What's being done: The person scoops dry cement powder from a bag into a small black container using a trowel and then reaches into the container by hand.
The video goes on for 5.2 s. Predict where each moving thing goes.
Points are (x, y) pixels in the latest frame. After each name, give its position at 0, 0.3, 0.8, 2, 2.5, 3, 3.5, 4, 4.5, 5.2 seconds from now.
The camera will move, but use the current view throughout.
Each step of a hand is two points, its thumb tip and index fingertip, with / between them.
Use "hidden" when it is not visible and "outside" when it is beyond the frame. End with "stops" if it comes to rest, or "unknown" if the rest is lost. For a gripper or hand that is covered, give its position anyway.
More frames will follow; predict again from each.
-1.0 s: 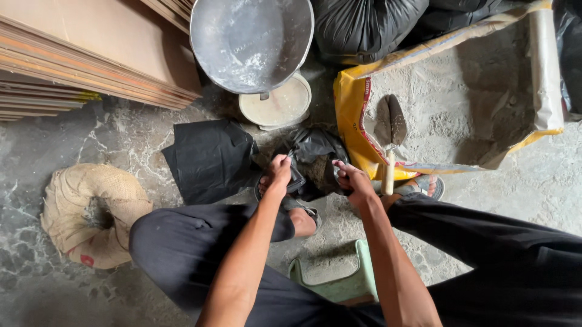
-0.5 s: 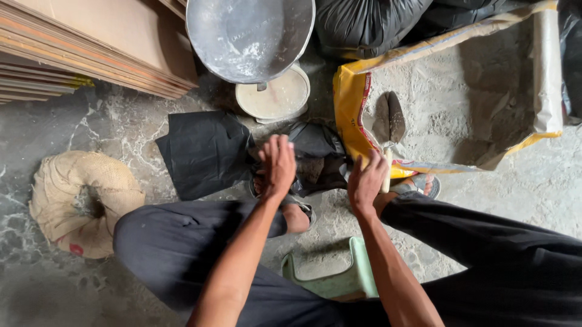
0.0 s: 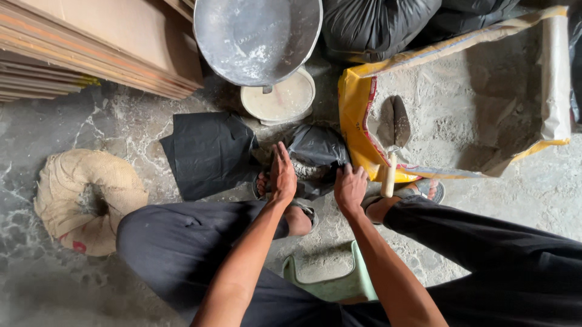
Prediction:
left hand: (288, 169)/(280, 144) (281, 167)/(282, 146) (289, 168)/(289, 154) (303, 144)/(301, 139) (297, 126)/(290, 133) (300, 166)/(294, 137) (280, 165)/(273, 148) (263, 158)/(260, 153) (263, 156)/(254, 154) (281, 181)/(294, 143)
right hand: (337, 171)/(346, 166) (329, 175)/(343, 169) (349, 182)/(348, 177) (338, 153)/(339, 151) (339, 143)/(340, 147) (326, 178)/(338, 152) (338, 172)/(341, 175) (361, 181)/(361, 183) (360, 185)/(367, 171) (341, 186)/(343, 149)

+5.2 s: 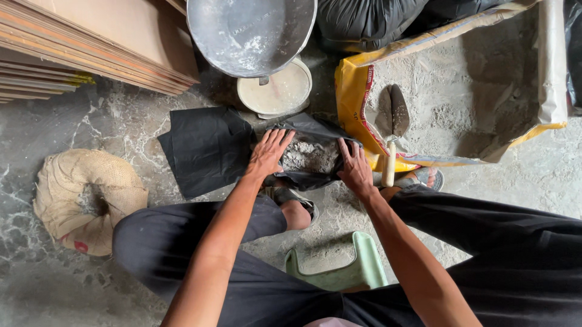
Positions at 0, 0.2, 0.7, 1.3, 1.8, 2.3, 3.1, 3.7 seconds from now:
wooden-handled metal trowel: (393, 131) (393, 131) (393, 126) (431, 131) (516, 119) (518, 114) (487, 126) (509, 106)
left hand: (280, 172)/(292, 133) (276, 174)/(291, 132) (304, 156)/(306, 139) (384, 137)/(389, 126) (429, 172)/(423, 162) (428, 76)/(446, 58) (406, 73)/(424, 50) (407, 90)/(426, 67)
right hand: (340, 175)/(341, 138) (339, 175)/(343, 131) (386, 154)/(402, 156) (415, 162)/(425, 163) (493, 150)/(517, 132) (506, 133)/(531, 118) (466, 145)/(491, 126) (504, 120)/(524, 99)

